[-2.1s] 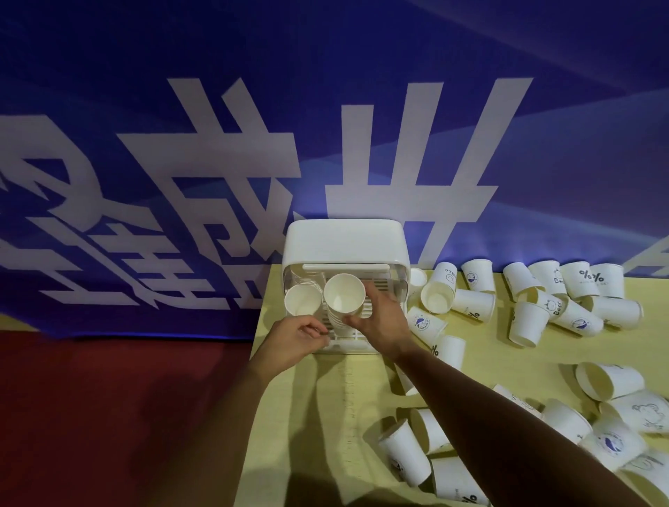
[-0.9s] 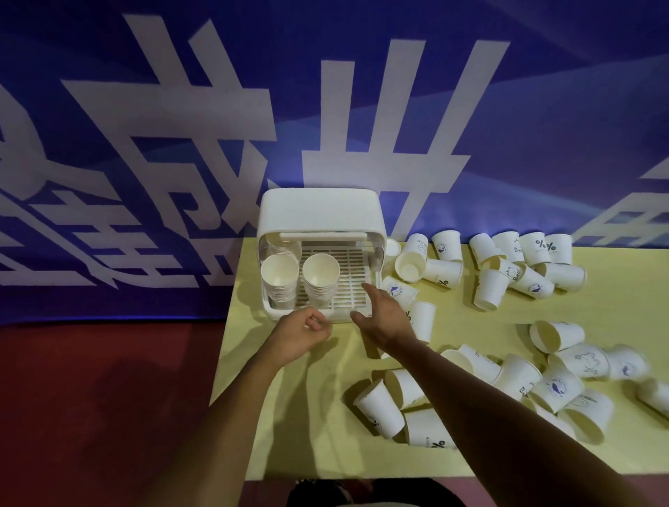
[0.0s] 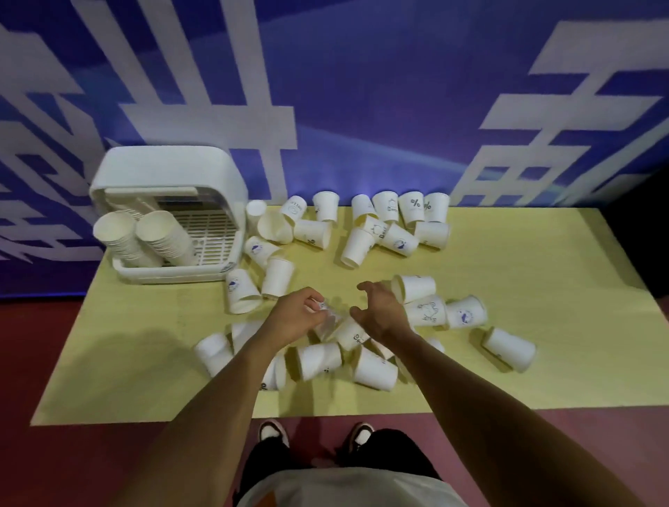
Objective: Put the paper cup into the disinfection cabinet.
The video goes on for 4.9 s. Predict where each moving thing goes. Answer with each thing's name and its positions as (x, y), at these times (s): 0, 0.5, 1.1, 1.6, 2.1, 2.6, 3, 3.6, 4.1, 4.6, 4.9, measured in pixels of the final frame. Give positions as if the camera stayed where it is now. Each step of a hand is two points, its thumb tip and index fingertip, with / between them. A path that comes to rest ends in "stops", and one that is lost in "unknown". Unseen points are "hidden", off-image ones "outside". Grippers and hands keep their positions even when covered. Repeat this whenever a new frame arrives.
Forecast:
paper cup with blue logo: (466, 313) (466, 313) (473, 301) (483, 280) (391, 252) (235, 263) (153, 240) (139, 212) (141, 210) (136, 223) (146, 228)
paper cup with HELLO print: (509, 348) (509, 348) (502, 348) (513, 320) (429, 280) (288, 287) (218, 258) (181, 236) (178, 238) (166, 235) (174, 232)
left hand: (328, 312)/(324, 305) (425, 321)/(421, 310) (485, 320)/(470, 288) (489, 290)/(476, 261) (401, 265)/(379, 242) (243, 274)/(224, 255) (166, 255)/(132, 230) (148, 232)/(121, 203) (147, 229)/(128, 186) (137, 239)/(126, 206) (141, 240)/(137, 214)
right hand: (352, 308)/(361, 288) (454, 333)/(458, 315) (499, 341)/(500, 322) (507, 298)/(517, 293) (427, 258)/(437, 252) (292, 264)/(306, 253) (226, 250)/(244, 242) (187, 233)/(211, 237) (183, 242)/(192, 235) (167, 248)/(172, 243) (171, 250)/(176, 240)

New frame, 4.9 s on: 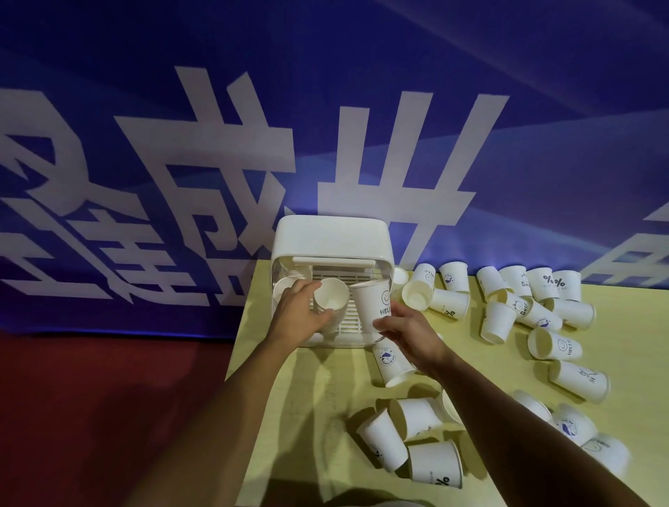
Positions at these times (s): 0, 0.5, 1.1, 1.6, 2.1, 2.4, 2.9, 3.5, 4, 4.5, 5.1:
stack of white paper cups: (330, 312) (330, 312) (330, 312) (332, 303) (333, 290) (329, 281) stops
paper cup with HELLO print: (372, 306) (344, 286) (331, 293) (330, 295) (331, 282) (329, 273) (328, 274) hidden hidden hidden hidden
white paper cup with small print: (383, 439) (383, 439) (383, 439) (383, 439) (383, 439) (383, 439) (383, 439) (383, 439) (387, 439) (379, 435) (327, 346)
white paper cup with small print: (416, 416) (416, 416) (416, 416) (416, 416) (416, 416) (416, 416) (416, 416) (416, 416) (416, 416) (409, 418) (386, 359)
left hand: (329, 309)/(319, 281) (308, 311)/(303, 296) (293, 324)/(283, 301) (298, 340)/(278, 325) (295, 347)/(288, 341) (291, 344)/(286, 342) (305, 344)/(300, 341) (381, 389)/(374, 381) (402, 434)/(376, 410) (395, 430)/(355, 399) (344, 356)/(308, 321)
right hand: (375, 327)/(370, 314) (332, 309)/(351, 279) (314, 307)/(347, 277) (314, 309)/(342, 281) (317, 301)/(339, 275) (315, 290)/(330, 281) (326, 302)/(347, 281) (414, 359)/(423, 339) (441, 419)/(429, 383) (418, 433)/(400, 394) (383, 377)/(389, 336)

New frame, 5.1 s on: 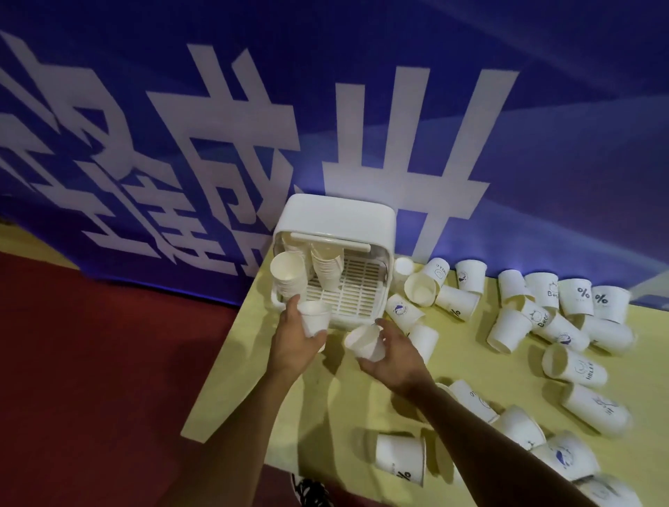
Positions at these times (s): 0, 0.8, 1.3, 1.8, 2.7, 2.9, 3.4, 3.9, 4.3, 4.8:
white paper cup with small print: (314, 322) (299, 329) (304, 322) (325, 291) stops
white paper cup with small print: (365, 343) (328, 294) (322, 293) hidden hidden hidden hidden hidden hidden hidden
paper cup with percent sign: (400, 458) (400, 458) (400, 458) (400, 458) (400, 458) (400, 458) (400, 458) (406, 462) (385, 402) (321, 330)
white paper cup: (437, 402) (437, 402) (437, 402) (437, 402) (437, 402) (437, 402) (437, 402) (440, 405) (428, 363) (347, 287)
left hand: (325, 333)/(297, 295) (299, 341)/(294, 306) (307, 334)/(298, 305) (314, 324)/(307, 297) (332, 351)/(327, 331) (361, 373)/(356, 355) (436, 453)/(412, 416) (426, 498)/(411, 434) (395, 429)/(375, 384) (330, 349)/(312, 323)
right hand: (356, 359)/(374, 322) (322, 310)/(336, 278) (319, 306)/(332, 291) (311, 291)/(333, 272) (360, 327)/(374, 310) (396, 345)/(406, 331) (449, 388)/(456, 368) (439, 435)/(439, 379) (426, 385)/(428, 340) (344, 307)/(351, 265)

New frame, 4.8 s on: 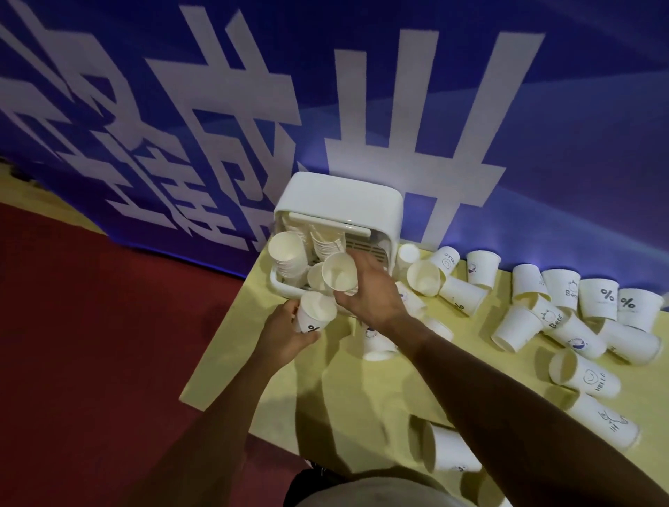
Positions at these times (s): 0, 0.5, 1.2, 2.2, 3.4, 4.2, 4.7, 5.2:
paper cup with percent sign: (315, 314) (308, 305) (312, 301) (314, 267) (400, 290) stops
white paper cup: (341, 273) (324, 264) (322, 272) hidden hidden hidden hidden hidden
paper cup with percent sign: (598, 298) (598, 298) (598, 298) (598, 298) (598, 298) (603, 295) (607, 292) (584, 287)
left hand: (321, 333)/(306, 306) (312, 322)/(305, 296) (322, 317)/(311, 296) (312, 326)/(306, 311) (586, 355)/(567, 333) (627, 308)/(590, 284) (630, 305)/(597, 283) (614, 305)/(575, 267)
right hand: (336, 293)/(348, 250) (320, 280)/(332, 245) (320, 298)/(336, 278) (323, 285)/(340, 251) (639, 351)/(654, 332) (645, 313)/(663, 318) (649, 307)/(663, 311) (655, 314)/(668, 302)

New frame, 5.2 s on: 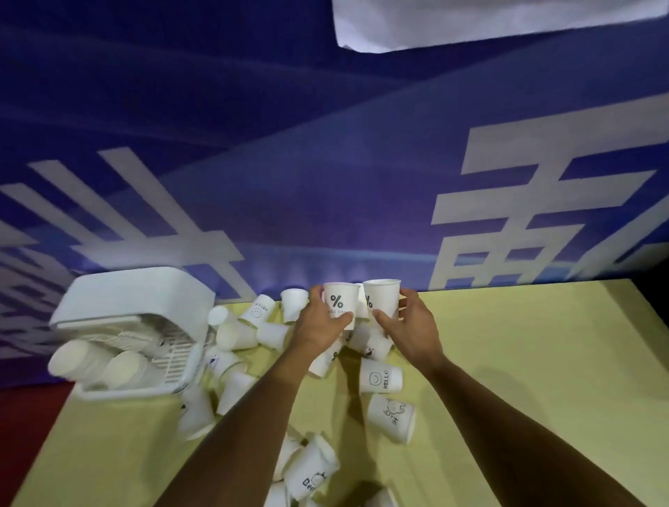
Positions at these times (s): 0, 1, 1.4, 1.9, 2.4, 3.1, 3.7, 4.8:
paper cup with percent sign: (340, 302) (115, 356) (121, 351) (121, 365) (118, 368) hidden hidden hidden
paper cup with percent sign: (382, 300) (158, 355) (160, 350) (139, 350) (126, 348) (132, 362) stops
left hand: (352, 313)/(325, 288) (119, 374)/(95, 352) (124, 364)/(99, 347) (116, 384)/(102, 360) (108, 397)/(103, 373) (117, 402)/(113, 380) (198, 412)/(193, 392) (382, 437)/(382, 396)
right hand: (376, 311)/(394, 296) (132, 382)/(160, 347) (135, 376)/(159, 338) (114, 378)/(131, 341) (101, 373)/(119, 335) (124, 383)/(139, 349) (218, 403)/(237, 371) (400, 409)/(412, 382)

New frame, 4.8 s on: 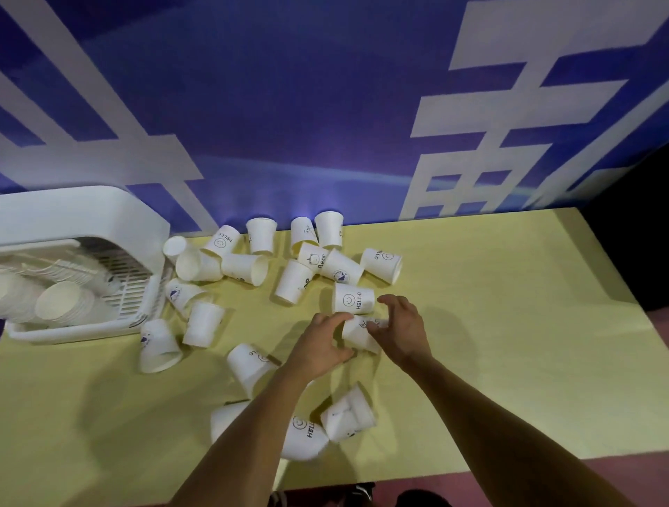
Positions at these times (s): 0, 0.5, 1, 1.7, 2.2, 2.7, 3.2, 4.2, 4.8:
paper cup with animal drawing: (362, 333) (364, 337) (345, 344) (199, 308) (89, 316) (13, 328) (26, 329) (20, 288) (58, 299)
paper cup with HELLO smiley: (354, 299) (352, 297) (353, 303) (241, 281) (112, 279) (39, 282) (48, 284) hidden hidden
left hand: (353, 352)/(352, 316) (354, 348)/(357, 314) (332, 359)/(337, 326) (193, 332)/(182, 313) (85, 335)/(73, 314) outside (17, 349)/(0, 333) (24, 340)/(6, 322) (39, 355)/(22, 340)
right hand: (369, 324)/(381, 300) (357, 304)/(360, 286) (356, 315)/(366, 298) (231, 298)/(255, 276) (93, 296)/(123, 272) (19, 310)/(43, 279) (31, 307)/(51, 271) outside/(1, 269) (52, 318)/(71, 279)

